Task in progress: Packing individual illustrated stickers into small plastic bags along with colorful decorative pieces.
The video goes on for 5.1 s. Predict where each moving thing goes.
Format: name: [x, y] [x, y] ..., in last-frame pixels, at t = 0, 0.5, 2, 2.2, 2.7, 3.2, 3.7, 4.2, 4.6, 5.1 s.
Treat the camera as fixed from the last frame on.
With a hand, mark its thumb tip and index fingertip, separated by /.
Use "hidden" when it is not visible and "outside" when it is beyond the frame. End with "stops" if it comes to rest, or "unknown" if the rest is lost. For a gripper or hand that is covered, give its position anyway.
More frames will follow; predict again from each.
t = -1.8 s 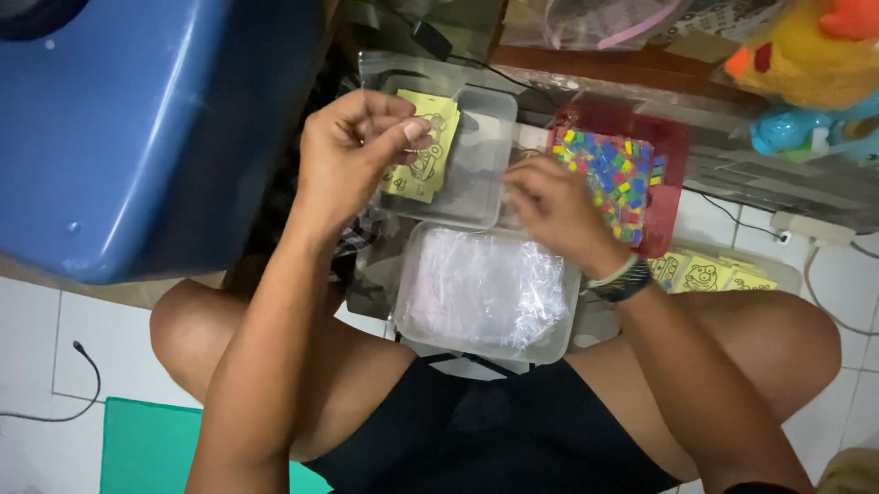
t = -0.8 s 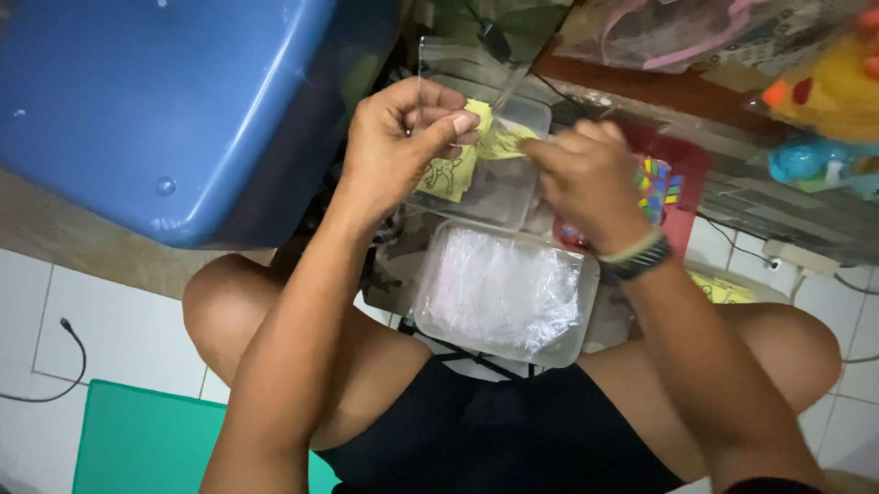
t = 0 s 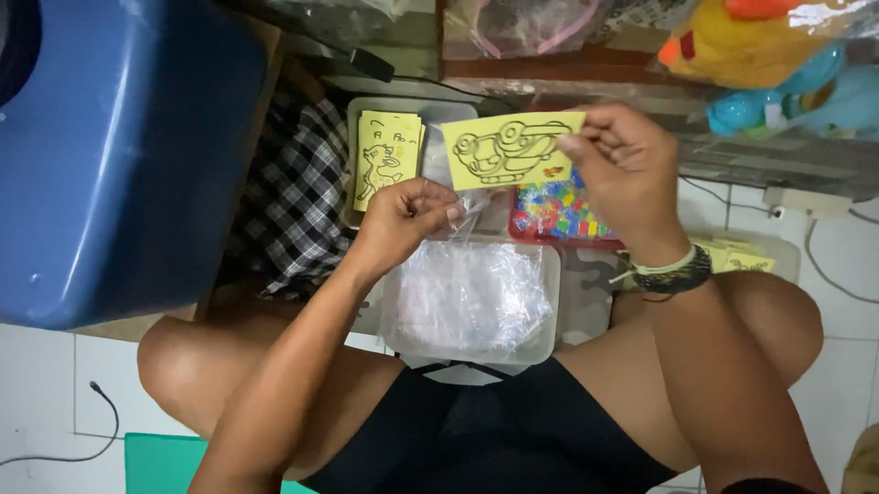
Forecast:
yellow car sticker: [511, 150] [495, 150] [482, 171] [493, 153] [483, 156] [489, 160] [479, 169] [488, 151] [504, 142] [477, 183]
small clear plastic bag: [464, 220] [469, 224] [464, 235] [465, 235] [469, 236] [465, 238] [460, 235] [465, 229] [465, 231] [463, 236]
left hand: [454, 215]/[452, 199] [454, 226]/[459, 210] [459, 226]/[467, 211] [458, 229]/[465, 217] [461, 227]/[470, 212] [459, 231]/[467, 217] [455, 225]/[457, 221] [454, 225]/[465, 206] stops
right hand: [561, 139]/[568, 117] [558, 137]/[560, 118] [531, 136]/[523, 126] [549, 126]/[545, 107] [545, 126]/[535, 112] [549, 130]/[541, 111] [536, 142]/[529, 124] [547, 129]/[544, 109] [564, 122]/[562, 101] [531, 151]/[518, 138]

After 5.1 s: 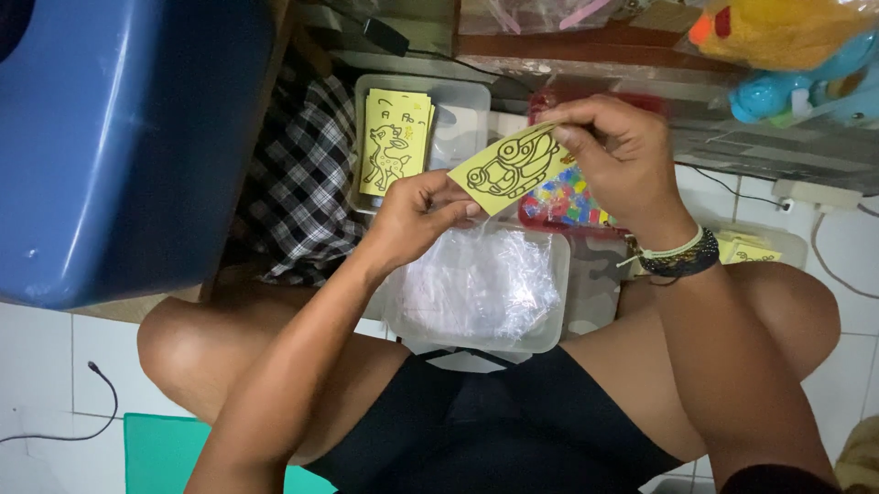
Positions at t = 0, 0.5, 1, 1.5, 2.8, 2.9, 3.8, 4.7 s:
yellow car sticker: [512, 167] [546, 129] [478, 223] [540, 191] [509, 248] [506, 253] [525, 147] [495, 198]
small clear plastic bag: [481, 222] [481, 211] [475, 200] [481, 199] [476, 241] [461, 235] [463, 198] [487, 205]
left hand: [471, 210]/[478, 194] [468, 201]/[475, 188] [469, 192]/[469, 168] [462, 186]/[468, 169] [482, 238]/[489, 211] [475, 215]/[471, 199] [459, 180]/[461, 160] [469, 201]/[477, 187]
right hand: [560, 135]/[547, 121] [597, 108]/[596, 94] [506, 188]/[494, 185] [572, 155]/[567, 148] [518, 242]/[511, 245] [535, 218]/[524, 220] [575, 122]/[576, 112] [522, 165]/[511, 159]

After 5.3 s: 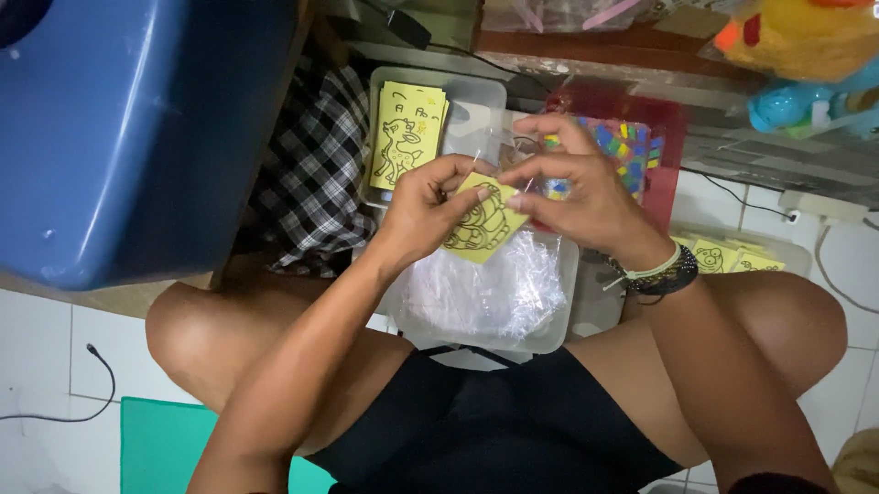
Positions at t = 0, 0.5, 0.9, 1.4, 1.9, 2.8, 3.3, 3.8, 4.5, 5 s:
yellow car sticker: [483, 218] [494, 201] [497, 201] [467, 166] [429, 141] [461, 168] [477, 183] [486, 192] [465, 158] [448, 139]
small clear plastic bag: [488, 206] [498, 190] [503, 185] [471, 149] [426, 104] [465, 142] [486, 159] [494, 182] [472, 133] [444, 101]
packet of colorful pieces: hidden hidden hidden hidden hidden [592, 140] [576, 120] [539, 162] [479, 145] [465, 122]
left hand: [483, 195]/[491, 173] [493, 211]/[491, 154] [487, 212]/[493, 197] [455, 173]/[458, 159] [424, 144]/[416, 133] [450, 171]/[453, 155] [463, 189]/[469, 172] [469, 202]/[481, 186] [461, 164]/[460, 152] [445, 143]/[439, 137]
right hand: [509, 203]/[505, 180] [540, 169]/[543, 156] [547, 160]/[554, 145] [587, 132]/[586, 118] [568, 170]/[565, 165] [611, 136]/[615, 129] [598, 117]/[603, 107] [546, 150]/[550, 143] [606, 89]/[602, 66] [531, 169]/[523, 157]

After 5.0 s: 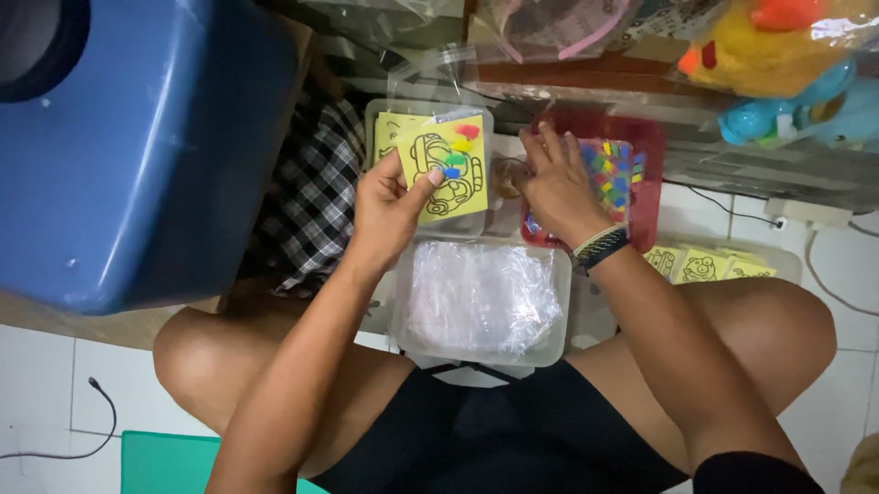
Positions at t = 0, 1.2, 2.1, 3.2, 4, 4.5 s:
yellow car sticker: [445, 169] [443, 175] [484, 208] [476, 206] [478, 205] [469, 203]
small clear plastic bag: [439, 134] [436, 142] [489, 198] [482, 192] [484, 177] [469, 203]
packet of colorful pieces: [460, 152] [458, 156] [491, 209] [481, 218] [483, 226] [475, 220]
left hand: [443, 173]/[437, 168] [442, 180]/[437, 170] [463, 216]/[469, 199] [475, 218]/[475, 196] [447, 180]/[419, 114] [452, 192]/[457, 158]
right hand: [525, 190]/[517, 179] [512, 189]/[517, 179] [579, 126]/[583, 128] [507, 175]/[506, 176] [518, 157]/[518, 186] [497, 194]/[494, 158]

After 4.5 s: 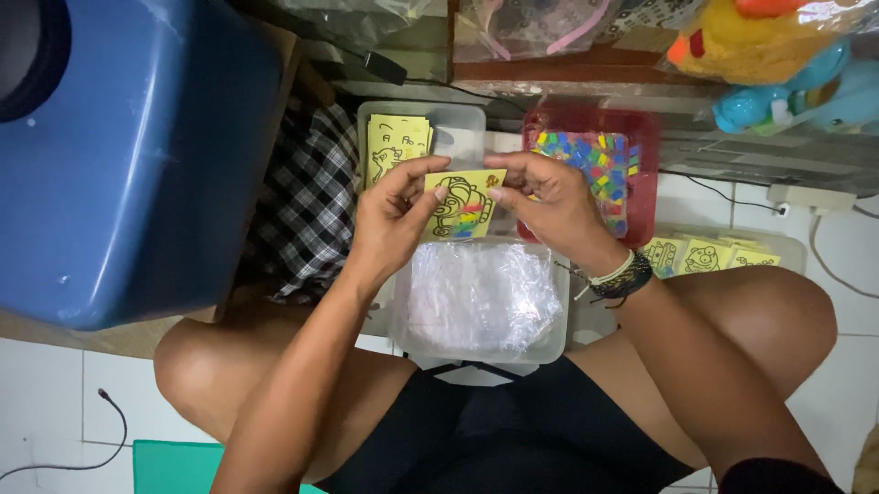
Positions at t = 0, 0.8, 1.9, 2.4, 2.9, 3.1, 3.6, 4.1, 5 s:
yellow car sticker: [460, 204] [514, 206] [728, 359] [727, 351] [778, 374] [778, 374] hidden hidden hidden
small clear plastic bag: [460, 204] [514, 206] [728, 359] [727, 351] [778, 374] [778, 374] hidden hidden hidden
packet of colorful pieces: [467, 221] [530, 228] [713, 374] [739, 382] [769, 392] [769, 392] hidden hidden hidden
yellow deer sticker: [396, 148] [396, 148] [396, 148] [396, 148] [396, 148] [396, 148] [396, 148] [396, 148] [372, 184]
left hand: [444, 194]/[448, 159] [443, 187]/[443, 188] unknown
right hand: [491, 194]/[487, 158] [519, 196]/[526, 188] [733, 362]/[737, 359] [719, 357]/[736, 337] [724, 355]/[716, 345] [740, 344]/[717, 332] [609, 218]/[602, 208] [596, 221]/[571, 223] [388, 204]/[388, 163]

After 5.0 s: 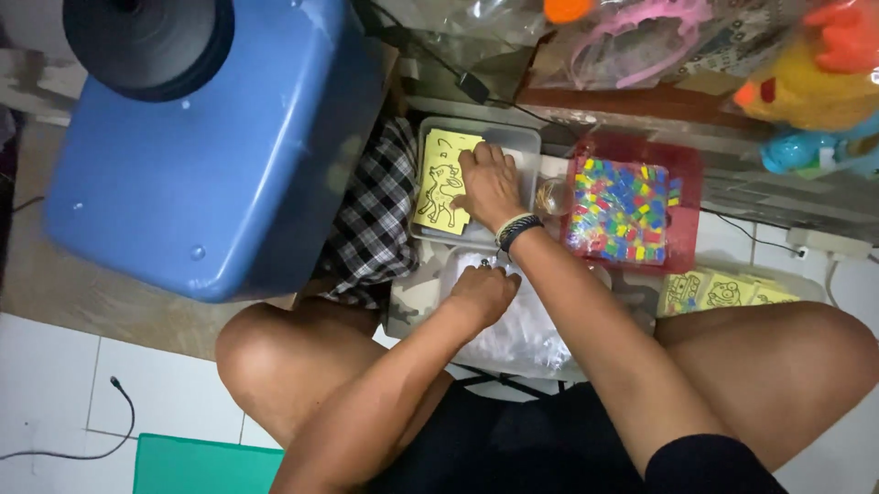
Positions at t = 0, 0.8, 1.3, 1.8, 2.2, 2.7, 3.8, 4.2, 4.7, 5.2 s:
yellow deer sticker: [445, 181] [603, 170] [625, 172] [629, 228] [570, 285] [537, 278] [583, 243] [553, 253] [542, 248] [567, 228]
small clear plastic bag: hidden hidden [514, 278] [550, 276] [562, 199] [512, 196] [517, 203] [549, 217] [557, 196] [549, 231]
left hand: [500, 295]/[506, 284] [519, 297]/[517, 265] [509, 279]/[512, 281] [545, 252]/[556, 247] [523, 196]/[521, 197] [521, 197]/[518, 176] [508, 183]/[499, 171] [549, 224]/[546, 193] [548, 216]/[553, 192] [550, 234]/[555, 213]
right hand: [458, 201]/[464, 163] [653, 170]/[665, 161] [678, 170]/[682, 172] [676, 210]/[678, 215] [601, 262]/[600, 263] [570, 262]/[571, 264] [627, 231]/[627, 226] [592, 244]/[594, 244] [581, 241]/[584, 240] [602, 219]/[609, 223]

